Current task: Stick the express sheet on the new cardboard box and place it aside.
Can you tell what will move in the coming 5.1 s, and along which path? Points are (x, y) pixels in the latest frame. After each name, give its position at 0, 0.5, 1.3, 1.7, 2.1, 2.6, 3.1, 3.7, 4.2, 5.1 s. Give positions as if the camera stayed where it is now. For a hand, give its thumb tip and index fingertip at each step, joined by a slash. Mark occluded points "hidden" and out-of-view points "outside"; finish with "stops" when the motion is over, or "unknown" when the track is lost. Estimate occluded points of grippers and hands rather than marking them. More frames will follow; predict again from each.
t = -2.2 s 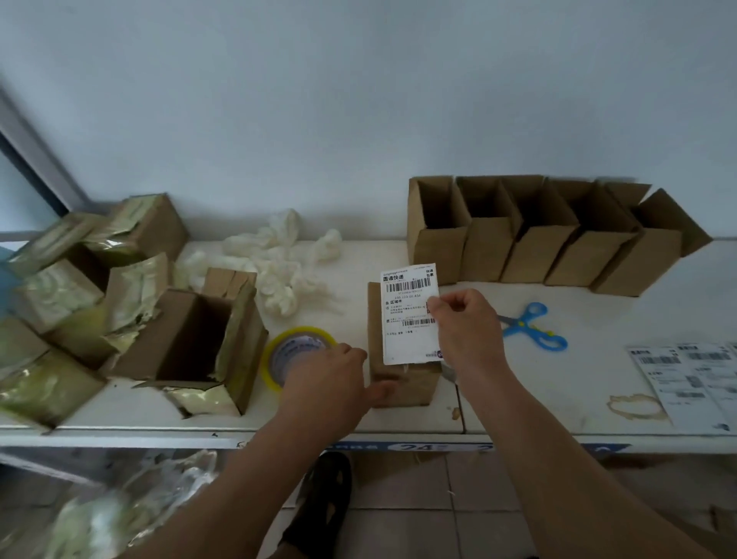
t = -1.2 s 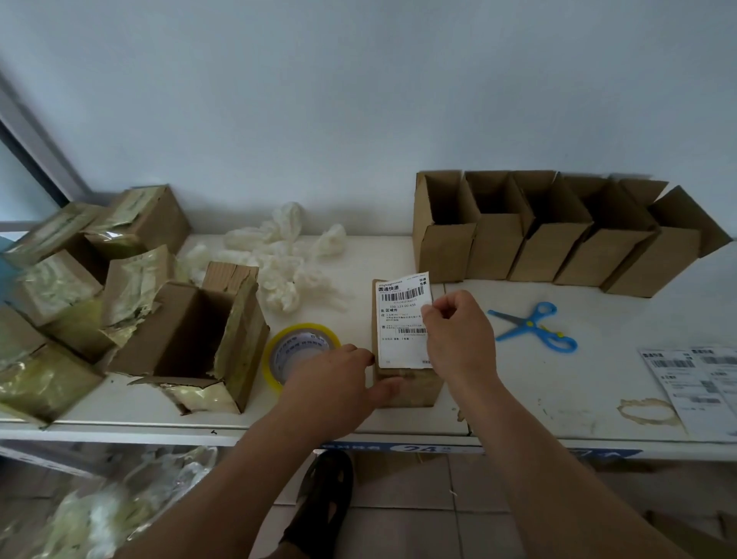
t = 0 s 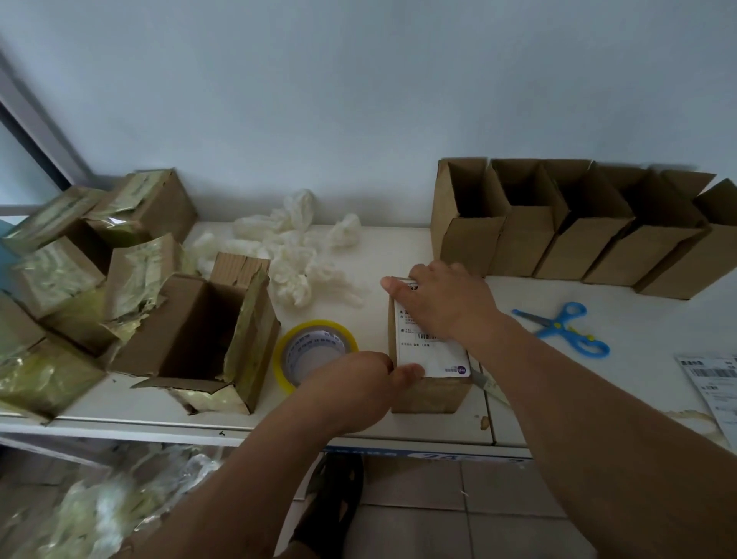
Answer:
white express label: (424, 335) (427, 330) (410, 313) (417, 316) (432, 323) (536, 298) outside outside outside outside
sealed new cardboard box: (428, 378) (429, 379) (421, 374) (421, 377) (433, 358) (530, 338) outside outside outside outside
left hand: (420, 361)/(387, 391) (420, 361)/(387, 391) (413, 386)/(388, 381) (414, 387)/(385, 390) (429, 400)/(403, 368) (515, 380)/(489, 347) outside outside outside (730, 304)/(697, 303)
right hand: (392, 282)/(404, 271) (394, 266)/(417, 276) (384, 312)/(410, 269) (389, 323)/(438, 266) (431, 332)/(431, 333) (556, 337)/(548, 335) outside outside outside outside

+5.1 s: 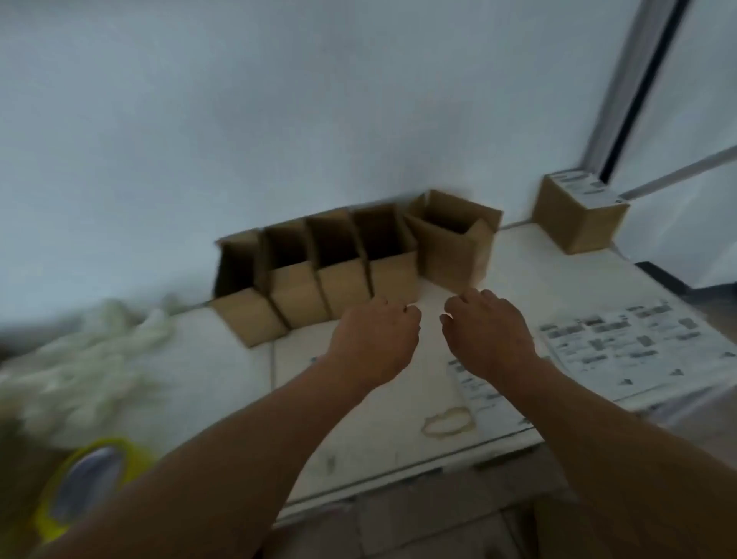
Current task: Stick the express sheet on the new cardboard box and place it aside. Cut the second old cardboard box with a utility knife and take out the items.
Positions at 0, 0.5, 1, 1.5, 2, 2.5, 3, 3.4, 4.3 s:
old taped cardboard box: outside outside outside outside outside outside (72, 414) (153, 474) (160, 480)
cream utility knife: hidden hidden (168, 519) (168, 519) (168, 519) (168, 519) (168, 519) (192, 486) (236, 425)
left hand: (417, 318)/(405, 321) (37, 443)/(39, 446) outside outside outside outside (9, 421)/(48, 395) (113, 470)/(127, 466) (157, 497)/(165, 399)
right hand: (444, 310)/(450, 314) (123, 409)/(150, 400) outside outside outside outside (35, 413)/(116, 356) (156, 470)/(182, 439) (268, 401)/(264, 401)

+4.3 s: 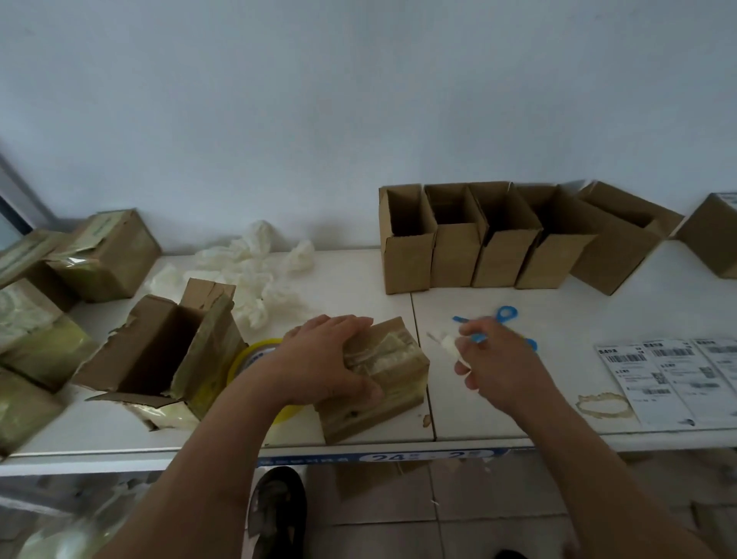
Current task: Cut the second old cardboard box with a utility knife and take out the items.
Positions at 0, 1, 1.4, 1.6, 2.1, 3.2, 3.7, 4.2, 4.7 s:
old taped cardboard box: (372, 378) (374, 372) (373, 372) (373, 372) (372, 374) (369, 380) (415, 366) stops
cream utility knife: (453, 347) (465, 328) (462, 328) (465, 328) (466, 345) (489, 350) (516, 350) (520, 354) (499, 367)
left hand: (381, 390)/(372, 312) (377, 382)/(393, 319) (377, 383)/(390, 319) (378, 384)/(391, 320) (379, 382)/(389, 319) (357, 384)/(369, 328) (416, 391)/(390, 331) (441, 383)/(393, 344) (436, 379)/(390, 343)
right hand: (460, 337)/(456, 337) (452, 324)/(445, 320) (449, 325)/(443, 319) (453, 324)/(446, 319) (454, 342)/(448, 340) (472, 343)/(466, 345) (500, 343)/(495, 342) (500, 347)/(496, 347) (485, 359)/(484, 362)

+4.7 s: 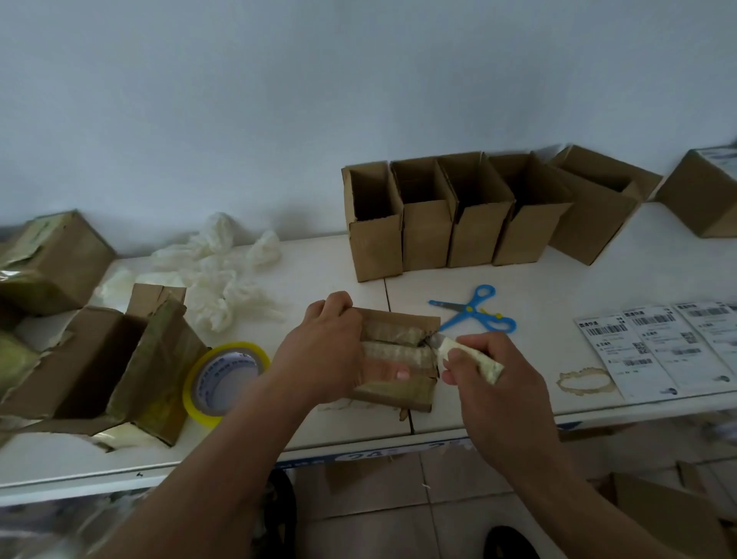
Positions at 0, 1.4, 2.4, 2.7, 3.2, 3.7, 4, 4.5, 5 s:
old taped cardboard box: (389, 358) (410, 366) (393, 356) (382, 355) (378, 359) (386, 360) (390, 361) (382, 365) (393, 367)
cream utility knife: (466, 358) (344, 310) (474, 332) (527, 325) (486, 329) (497, 335) (503, 338) stops
left hand: (405, 373)/(358, 336) (350, 361)/(337, 291) (353, 359)/(340, 295) (356, 363)/(341, 297) (378, 337)/(369, 304) (386, 329)/(366, 305) (389, 314)/(367, 328) (348, 308)/(352, 327) (376, 315)/(378, 328)
right hand: (455, 347)/(454, 352) (327, 311)/(329, 318) (455, 333)/(446, 340) (511, 324)/(504, 317) (488, 309)/(482, 321) (431, 306)/(450, 293) (427, 307)/(442, 304) (398, 315)/(430, 308) (422, 317)/(430, 303)

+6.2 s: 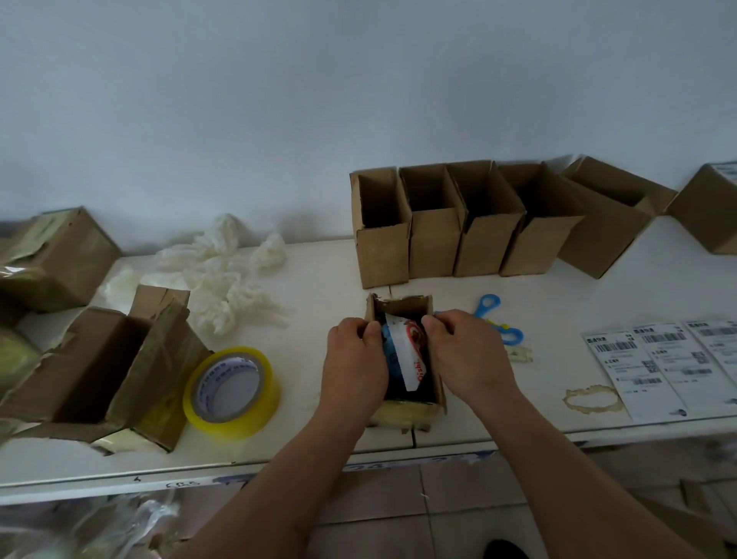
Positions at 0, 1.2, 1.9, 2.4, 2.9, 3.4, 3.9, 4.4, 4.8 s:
old taped cardboard box: (404, 369) (328, 344) (309, 333) stops
open new cardboard box: (611, 216) (611, 216) (611, 216) (601, 208) (681, 224) (498, 366) (440, 371) (435, 362) (436, 360)
blue and white packet: (404, 350) (325, 327) stops
left hand: (368, 318)/(374, 324) (297, 299)/(287, 296) (573, 249)/(563, 246) (636, 194)/(608, 231) (639, 206)/(632, 244) (460, 351)/(466, 395) (400, 361)/(389, 332) (428, 354)/(416, 378) (424, 350)/(411, 368)
right hand: (428, 311)/(425, 331) (360, 301)/(364, 288) (631, 210)/(620, 223) (652, 184)/(663, 189) outside (584, 359)/(579, 369) (499, 357)/(495, 327) (450, 289)/(475, 318) (441, 299)/(435, 294)

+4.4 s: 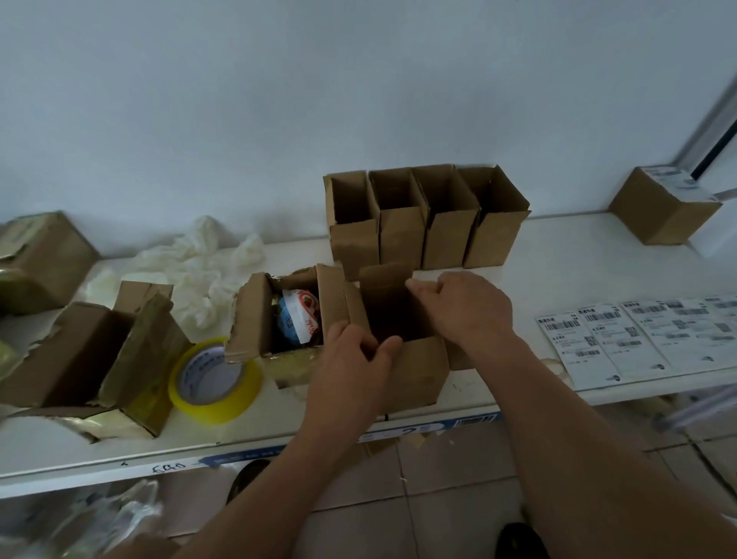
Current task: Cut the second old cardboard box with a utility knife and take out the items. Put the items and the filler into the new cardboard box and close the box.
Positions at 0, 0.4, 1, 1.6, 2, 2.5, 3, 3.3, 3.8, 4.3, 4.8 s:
open new cardboard box: (400, 338) (401, 337) (415, 341) (417, 341) (408, 339) (385, 340) (385, 340) (385, 340) (385, 340) (418, 351) (415, 341)
blue and white packet: (299, 317) (299, 317) (299, 317) (299, 317) (299, 317) (299, 315) (308, 317) (302, 300) (401, 269) (416, 326) (414, 332)
left hand: (392, 330)/(382, 351) (389, 327)/(379, 344) (423, 394)/(363, 307) (423, 389)/(372, 315) (384, 331)/(360, 300) (261, 318)/(257, 307) (264, 316)/(258, 303) (259, 313)/(252, 301) (325, 290)/(327, 286) (385, 326)/(376, 317) (380, 333)/(363, 303)
right hand: (412, 275)/(436, 301) (405, 286)/(402, 283) (414, 286)/(412, 272) (416, 278)/(413, 282) (411, 264)/(411, 262) (283, 293)/(303, 304) (290, 313)/(304, 297) (284, 278)/(303, 282) (404, 245)/(417, 248) (415, 307)/(432, 297) (411, 304)/(416, 309)

